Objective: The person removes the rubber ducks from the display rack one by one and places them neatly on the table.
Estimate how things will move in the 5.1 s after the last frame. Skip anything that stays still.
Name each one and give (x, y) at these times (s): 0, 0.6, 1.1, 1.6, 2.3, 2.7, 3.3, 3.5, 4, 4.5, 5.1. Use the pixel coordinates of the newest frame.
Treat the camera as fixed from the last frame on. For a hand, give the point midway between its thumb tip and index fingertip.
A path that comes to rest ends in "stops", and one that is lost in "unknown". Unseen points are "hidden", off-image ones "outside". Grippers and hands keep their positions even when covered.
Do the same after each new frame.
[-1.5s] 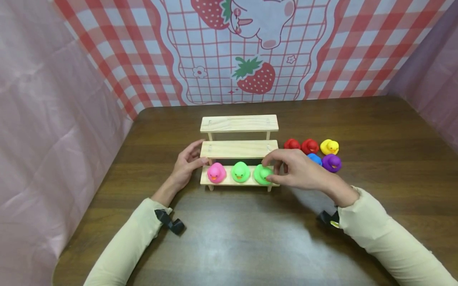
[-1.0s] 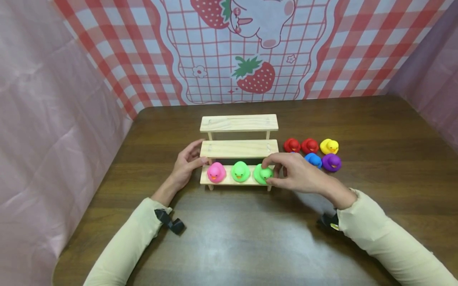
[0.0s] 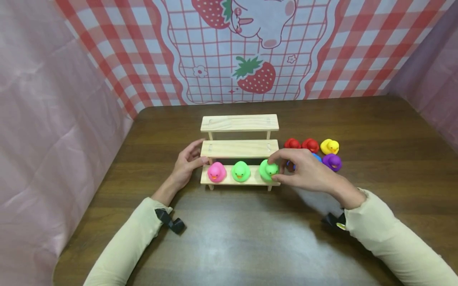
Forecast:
green rubber duck: (268, 170) (283, 164) (296, 163) (298, 169) (297, 176) stops
right hand: (277, 173) (293, 168) (306, 166) (307, 171) (305, 178) (303, 180) (306, 182) (306, 180) (308, 165) (295, 157) (270, 162)

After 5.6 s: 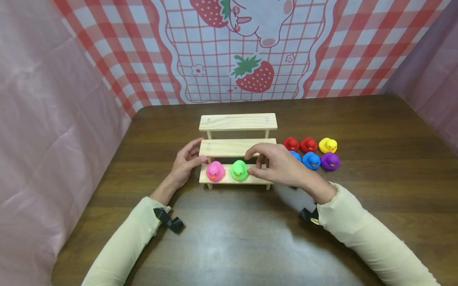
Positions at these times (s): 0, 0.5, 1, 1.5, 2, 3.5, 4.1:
green rubber duck: (239, 171) (239, 171) (239, 171) (239, 171) (239, 171) (253, 164) (272, 160)
right hand: (254, 166) (246, 171) (244, 174) (243, 173) (244, 173) (262, 165) (281, 162)

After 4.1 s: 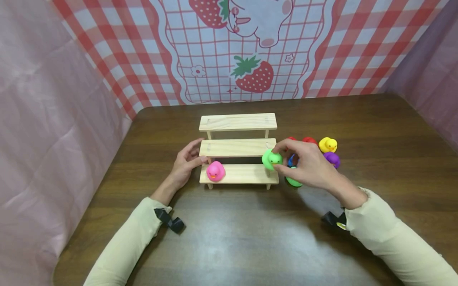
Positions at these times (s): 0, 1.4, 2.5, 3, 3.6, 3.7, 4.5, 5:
green rubber duck: (272, 160) (305, 157) (316, 173) (315, 178) stops
right hand: (281, 162) (314, 159) (326, 175) (325, 180) (326, 181) (326, 181) (314, 169) (288, 164)

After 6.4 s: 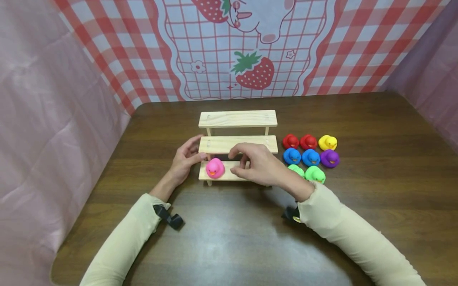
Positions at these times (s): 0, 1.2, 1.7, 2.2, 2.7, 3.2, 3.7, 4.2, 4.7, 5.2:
pink rubber duck: (215, 168) (215, 168) (215, 168) (214, 169) (217, 169) (232, 165) (253, 160) (270, 155) (294, 149) (316, 147)
right hand: (238, 165) (218, 171) (219, 169) (219, 171) (221, 171) (238, 167) (261, 162) (279, 157) (304, 151) (327, 149)

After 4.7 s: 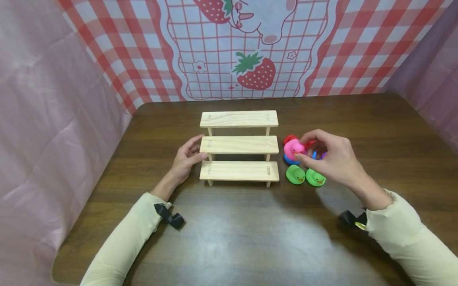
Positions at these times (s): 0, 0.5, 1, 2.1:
pink rubber duck: (295, 149) (316, 148) (331, 154) (336, 175)
right hand: (305, 151) (328, 150) (343, 155) (347, 178)

